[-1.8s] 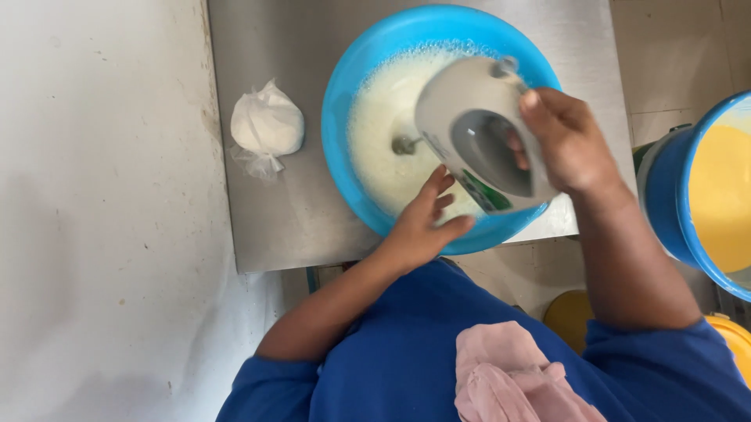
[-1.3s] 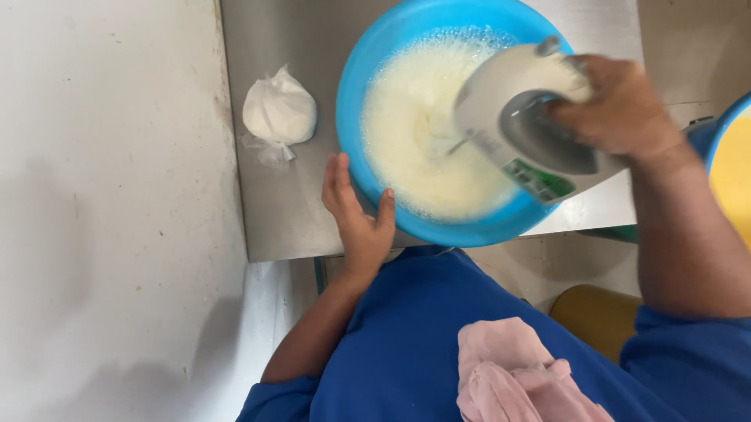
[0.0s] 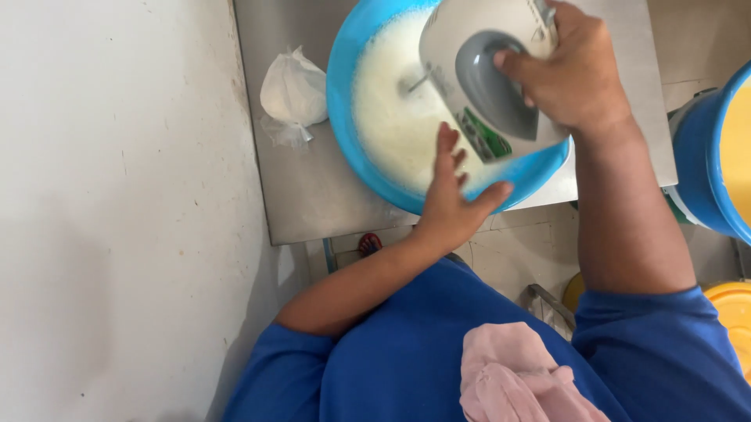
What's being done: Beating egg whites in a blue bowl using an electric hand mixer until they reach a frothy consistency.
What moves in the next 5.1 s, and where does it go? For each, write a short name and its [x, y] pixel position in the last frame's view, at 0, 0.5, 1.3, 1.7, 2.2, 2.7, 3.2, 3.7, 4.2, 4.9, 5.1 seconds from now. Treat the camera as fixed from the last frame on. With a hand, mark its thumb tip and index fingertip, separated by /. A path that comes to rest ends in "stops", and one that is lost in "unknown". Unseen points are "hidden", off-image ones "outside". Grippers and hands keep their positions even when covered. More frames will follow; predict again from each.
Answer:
white and grey electric hand mixer: [490, 76] [587, 98] [488, 72] [563, 118] [570, 32] [563, 77] [593, 98] [507, 52] [604, 136] [523, 41] [496, 77]
blue plastic mixing bowl: [449, 97] [449, 97] [449, 97] [449, 97] [449, 97] [449, 84] [447, 88] [447, 88] [452, 92] [451, 82] [451, 82]
left hand: [504, 185]/[443, 127] [593, 169]/[556, 124] [533, 138]/[482, 109] [599, 190]/[556, 159] [575, 103]/[544, 59] [363, 133]/[334, 102] [525, 214]/[513, 166] [421, 184]/[417, 156] [369, 155]/[324, 137] [540, 90]/[530, 82] [554, 128]/[497, 135]
right hand: [501, 57]/[518, 47] [600, 76]/[617, 69] [507, 46]/[524, 56] [581, 93]/[611, 117] [595, 25]/[603, 40] [592, 69]/[595, 63] [619, 84]/[620, 57] [529, 45]/[527, 22] [635, 127]/[638, 97] [532, 25]/[542, 3] [511, 62]/[516, 56]

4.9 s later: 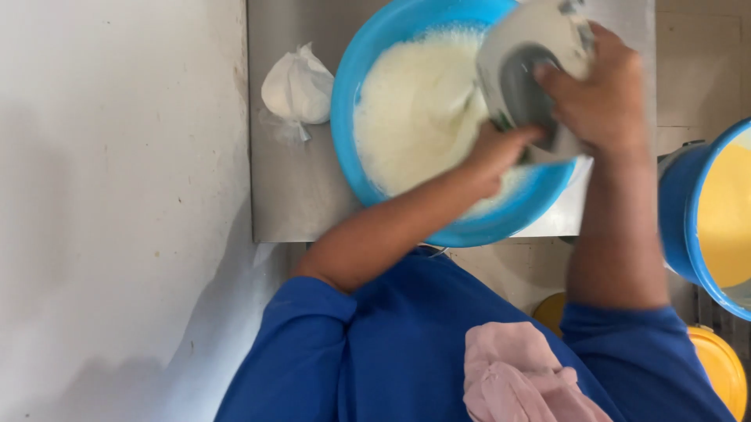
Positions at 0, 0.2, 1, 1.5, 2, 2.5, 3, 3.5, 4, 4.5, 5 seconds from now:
white and grey electric hand mixer: [534, 80] [503, 111] [558, 107] [494, 72] [526, 116] [510, 62] [491, 113] [525, 77] [488, 112] [540, 84] [484, 102]
left hand: [544, 131]/[534, 118] [551, 172]/[495, 167] [570, 186]/[552, 176] [363, 164]/[321, 134] [368, 157]/[356, 145] [369, 153]/[352, 134] [369, 154]/[358, 137] [368, 155]/[356, 138] [366, 155]/[355, 138] [366, 156]/[354, 144] [365, 153]/[354, 137]
right hand: [546, 68]/[558, 47] [519, 101]/[525, 94] [569, 90]/[586, 68] [523, 65]/[524, 23] [553, 97]/[541, 55] [525, 49]/[538, 37] [503, 93]/[494, 48] [550, 68]/[547, 38] [516, 102]/[495, 61] [576, 78]/[566, 34] [520, 99]/[504, 64]

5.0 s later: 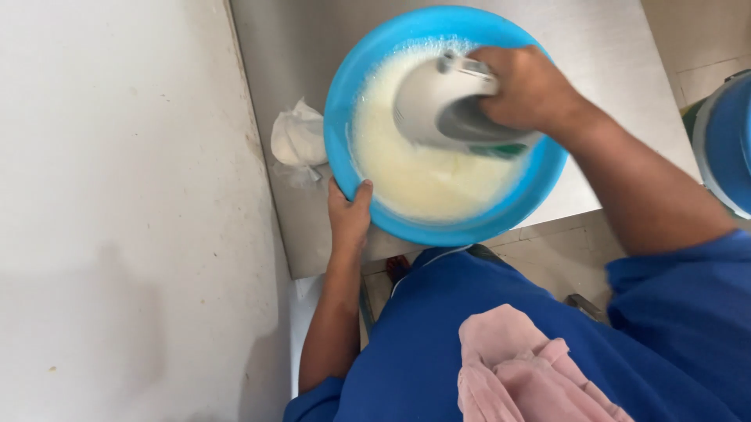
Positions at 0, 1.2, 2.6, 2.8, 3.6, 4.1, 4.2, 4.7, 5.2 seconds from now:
white and grey electric hand mixer: [458, 108] [507, 83] [512, 68] [526, 75] [581, 106] [497, 106] [531, 97] [490, 87] [485, 117]
left hand: [365, 180]/[355, 169] [370, 183]/[359, 172] [369, 179]/[357, 167] [365, 174]/[359, 167] [346, 174]/[351, 161] [349, 170]/[354, 161] [349, 169]/[352, 160] [349, 170]/[351, 161] [438, 211]/[413, 181]
right hand: [489, 96]/[466, 71] [541, 65]/[513, 28] [539, 46]/[533, 17] unknown

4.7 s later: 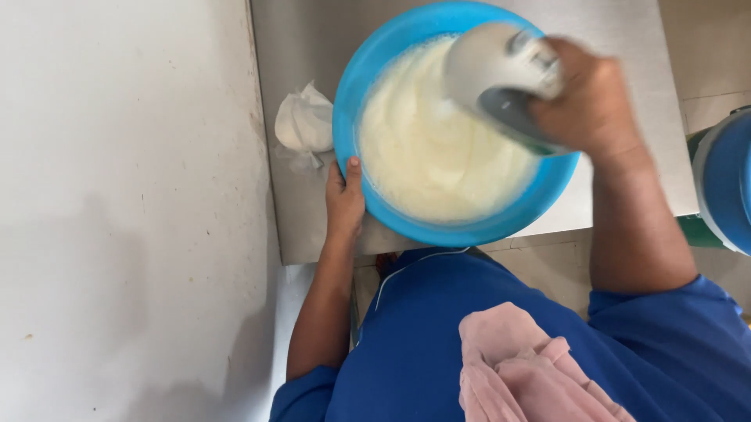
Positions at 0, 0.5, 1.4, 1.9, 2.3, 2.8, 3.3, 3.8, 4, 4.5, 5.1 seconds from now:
white and grey electric hand mixer: [505, 88] [496, 119] [520, 99] [475, 102] [484, 109] [543, 133] [505, 91] [464, 132] [537, 104] [478, 98] [548, 95]
left hand: [352, 158]/[354, 149] [438, 209]/[415, 176] [534, 140]/[526, 139] [521, 143]/[498, 133] [507, 173]/[483, 148] [534, 200]/[513, 193] [503, 177]/[489, 158] [498, 196]/[482, 173] [531, 192]/[527, 177] [346, 215]/[335, 188] [396, 202]/[361, 174]
right hand: [544, 94]/[544, 43] [525, 101]/[520, 60] [524, 79]/[537, 35] [493, 95]/[510, 41] [512, 83]/[523, 50] [539, 96]/[547, 72] [506, 96]/[534, 50] [490, 122]/[495, 83] [556, 96]/[563, 72] [513, 83]/[513, 44] [571, 78]/[565, 45]

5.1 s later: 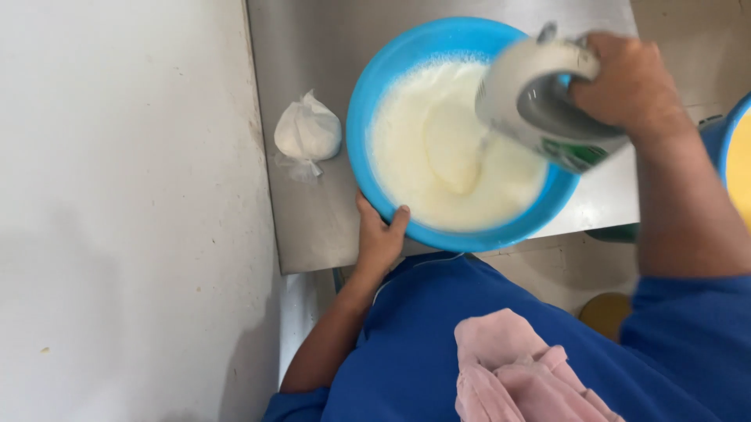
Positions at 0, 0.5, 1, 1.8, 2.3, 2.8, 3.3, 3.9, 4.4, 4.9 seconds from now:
white and grey electric hand mixer: [549, 103] [513, 71] [576, 121] [506, 105] [589, 135] [475, 171] [607, 190] [626, 155] [593, 168] [541, 128]
blue plastic mixing bowl: [466, 134] [470, 122] [464, 120] [467, 125] [467, 147] [469, 161] [465, 155] [473, 143] [477, 134] [481, 134]
left hand: [405, 205]/[367, 178] [382, 165]/[357, 135] [370, 147]/[352, 126] [366, 143]/[356, 121] [369, 128]/[364, 108] [367, 102]/[365, 95] [369, 95]/[363, 93] [366, 104]/[350, 105] [365, 115]/[359, 119] [369, 116]/[365, 120]
right hand: [572, 87]/[565, 57] [546, 67]/[543, 26] [612, 103]/[604, 66] [523, 100]/[543, 76] [600, 130]/[637, 115] [489, 180]/[521, 132] [620, 190]/[661, 158] [642, 155]/[681, 111] [606, 151]/[612, 118] [557, 96]/[560, 72]

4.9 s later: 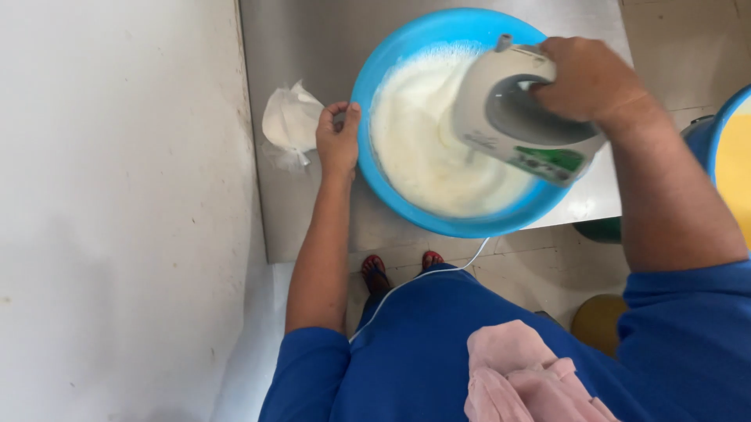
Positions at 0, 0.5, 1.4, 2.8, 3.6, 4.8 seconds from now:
white and grey electric hand mixer: [522, 115] [538, 90] [479, 91] [502, 77] [507, 60] [532, 78]
left hand: [354, 104]/[351, 109] [357, 104]/[352, 108] [356, 104]/[352, 109] [355, 104]/[350, 109] [355, 106]/[345, 105] [519, 149]/[505, 117]
right hand: [536, 82]/[540, 59] [551, 74]/[567, 43] [518, 82]/[523, 58] [526, 74]/[539, 50] [528, 51]/[546, 30] [551, 64]/[567, 55]

